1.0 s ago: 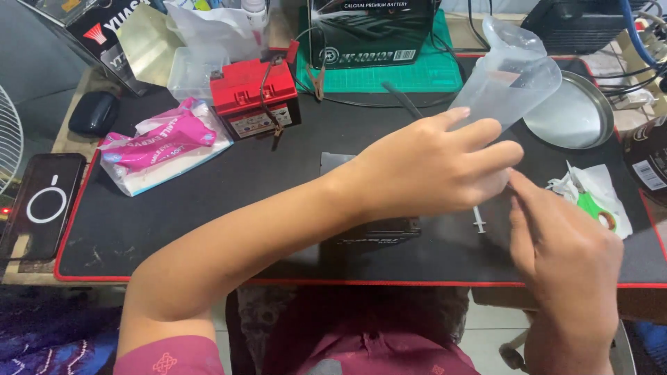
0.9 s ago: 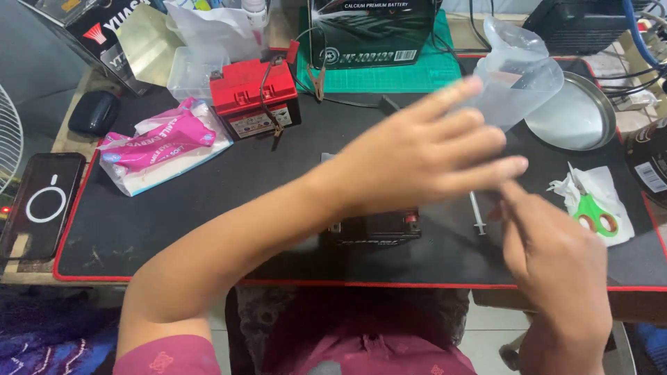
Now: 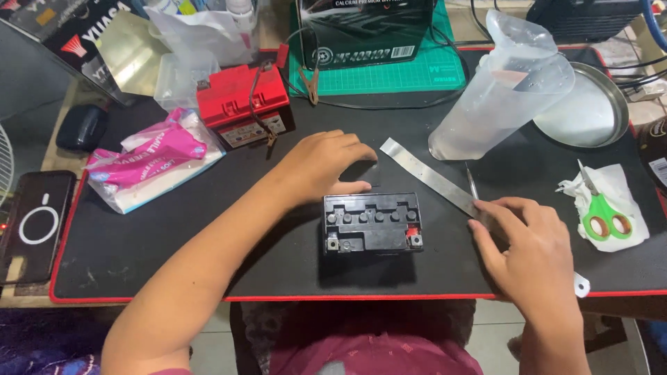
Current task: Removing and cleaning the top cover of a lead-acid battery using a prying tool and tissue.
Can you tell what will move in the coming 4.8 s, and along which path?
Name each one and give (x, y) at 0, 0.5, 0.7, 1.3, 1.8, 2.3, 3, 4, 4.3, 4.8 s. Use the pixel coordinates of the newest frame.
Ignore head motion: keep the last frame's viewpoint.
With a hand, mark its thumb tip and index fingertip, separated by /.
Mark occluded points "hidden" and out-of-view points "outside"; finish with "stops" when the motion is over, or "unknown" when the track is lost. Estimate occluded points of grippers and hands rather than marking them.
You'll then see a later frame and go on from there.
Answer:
flat black battery top cover: (356, 170) (344, 168) (339, 143) (376, 162) (380, 205) (375, 209) stops
thin white syringe: (472, 185) (472, 185) (472, 185) (472, 185) (472, 185) (472, 185) (472, 185) (472, 185) (480, 196) (481, 192)
translucent plastic pitcher: (500, 99) (500, 99) (500, 99) (500, 99) (500, 99) (500, 99) (498, 95) (496, 85) stops
left hand: (367, 186)/(372, 159) (332, 182)/(336, 157) (329, 163)/(329, 138) (365, 179)/(380, 145) (365, 235)/(372, 196) (346, 234)/(346, 202) (343, 227)/(342, 206) (345, 217)/(345, 205) stops
right hand: (478, 221)/(479, 204) (450, 205)/(458, 178) (434, 200)/(440, 175) (410, 185)/(402, 137) (421, 225)/(409, 200) (423, 231)/(412, 204) (484, 147)/(493, 88) (510, 151)/(523, 149) (473, 192)/(489, 202) (476, 190)/(491, 195)

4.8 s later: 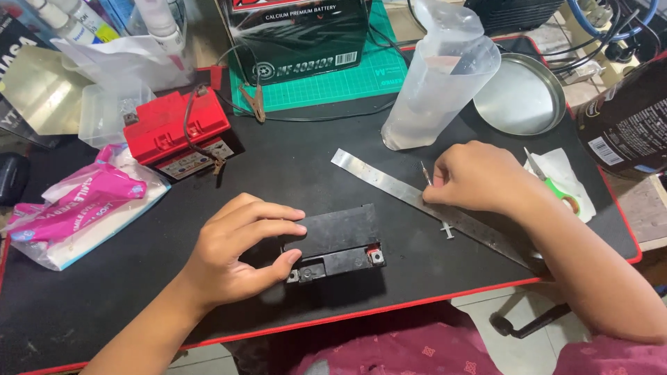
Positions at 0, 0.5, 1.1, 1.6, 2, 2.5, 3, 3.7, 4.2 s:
flat black battery top cover: (329, 232) (333, 230) (334, 230) (332, 231) (329, 227) (322, 228) (321, 188) (348, 222) (325, 239)
steel ruler: (436, 209) (450, 164) (433, 209) stops
thin white syringe: (436, 198) (471, 147) (464, 166) (477, 147) (451, 152) stops
left hand: (301, 249)/(301, 235) (301, 245)/(301, 232) (303, 246)/(302, 232) (303, 247)/(302, 232) (301, 253)/(303, 228) (288, 248)/(284, 227) (291, 222)/(279, 197) (334, 226)/(350, 218) (283, 241)/(292, 219)
right hand: (433, 193)/(448, 196) (481, 143)/(479, 150) (475, 150)/(473, 163) (479, 141)/(475, 144) (464, 198)/(467, 184) (367, 249)/(355, 213) (357, 218)/(366, 188) (372, 240)/(368, 218) (372, 249)/(361, 226)

